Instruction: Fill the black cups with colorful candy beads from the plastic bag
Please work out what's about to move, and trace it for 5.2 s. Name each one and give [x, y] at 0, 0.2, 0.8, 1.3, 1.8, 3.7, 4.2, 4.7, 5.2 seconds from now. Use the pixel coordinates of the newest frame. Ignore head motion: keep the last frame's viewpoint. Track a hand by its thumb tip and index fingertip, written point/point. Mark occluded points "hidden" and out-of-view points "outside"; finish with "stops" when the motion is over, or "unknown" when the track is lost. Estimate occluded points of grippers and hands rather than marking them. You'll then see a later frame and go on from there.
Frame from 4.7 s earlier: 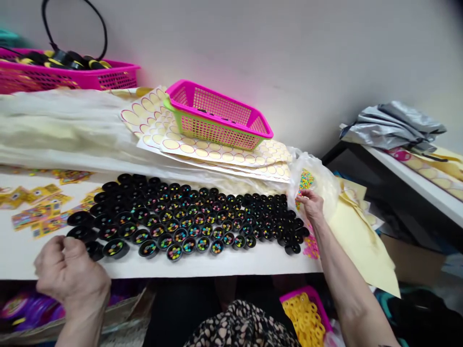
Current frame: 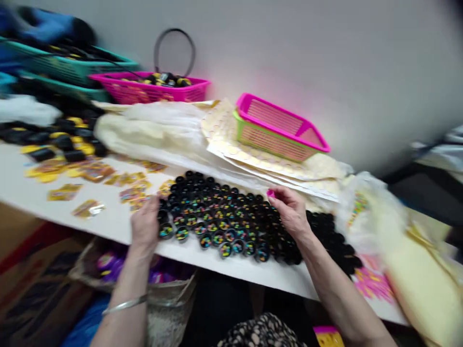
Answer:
small pink scoop cap: [271, 194] [347, 215] [357, 218] [322, 206] [179, 208] hidden [364, 214] [262, 206] [182, 204]
right hand: [271, 199]/[271, 193] [342, 213]/[341, 209] [348, 218]/[348, 216] [319, 211]/[323, 202] [179, 210]/[174, 213] unknown

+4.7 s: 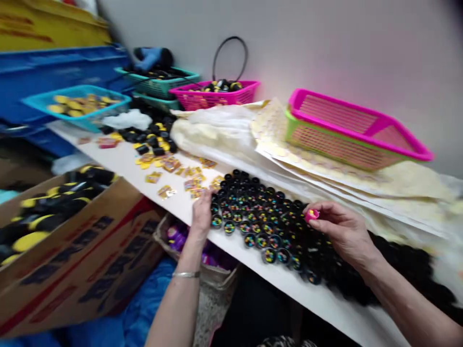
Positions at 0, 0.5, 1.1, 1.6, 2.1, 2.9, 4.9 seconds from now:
small pink scoop cap: [312, 215] [228, 198] [226, 198] [226, 200] [227, 199] hidden [339, 225]
right hand: [309, 222]/[309, 212] [230, 199]/[224, 201] [228, 199]/[225, 204] [227, 201]/[223, 202] [227, 200]/[223, 204] [215, 199]/[213, 202] [338, 231]/[336, 219]

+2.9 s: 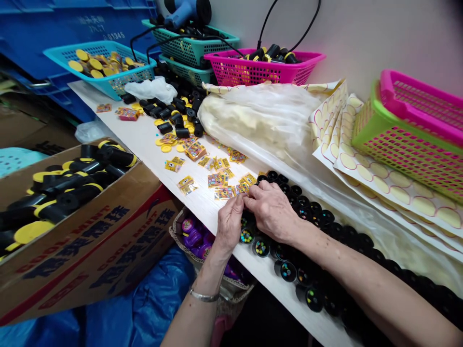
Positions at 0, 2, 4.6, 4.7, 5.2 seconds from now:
small pink scoop cap: hidden [455, 299] outside [365, 239] [381, 239]
right hand: [252, 207]/[248, 209] [456, 309]/[447, 285] outside [368, 250]/[362, 234] [277, 194]/[272, 197]

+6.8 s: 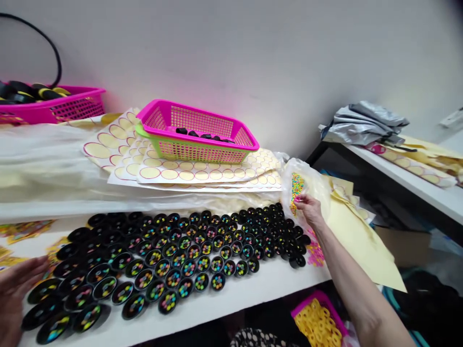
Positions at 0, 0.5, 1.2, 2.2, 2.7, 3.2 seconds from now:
small pink scoop cap: [298, 199] [265, 194] hidden [303, 200] [292, 197] [298, 199]
right hand: [293, 201]/[296, 198] [261, 198]/[264, 189] [72, 261]/[70, 267] [297, 199]/[298, 200] [286, 201]/[288, 201] [292, 202]/[298, 197]

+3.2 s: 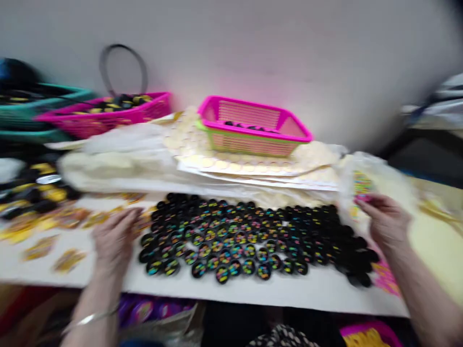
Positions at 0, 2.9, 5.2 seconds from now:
small pink scoop cap: [362, 199] [298, 198] [313, 196]
left hand: [138, 212]/[137, 210] [145, 212]/[153, 208] [147, 211]/[151, 210]
right hand: [353, 201]/[361, 197] [296, 205]/[300, 193] [311, 201]/[316, 192]

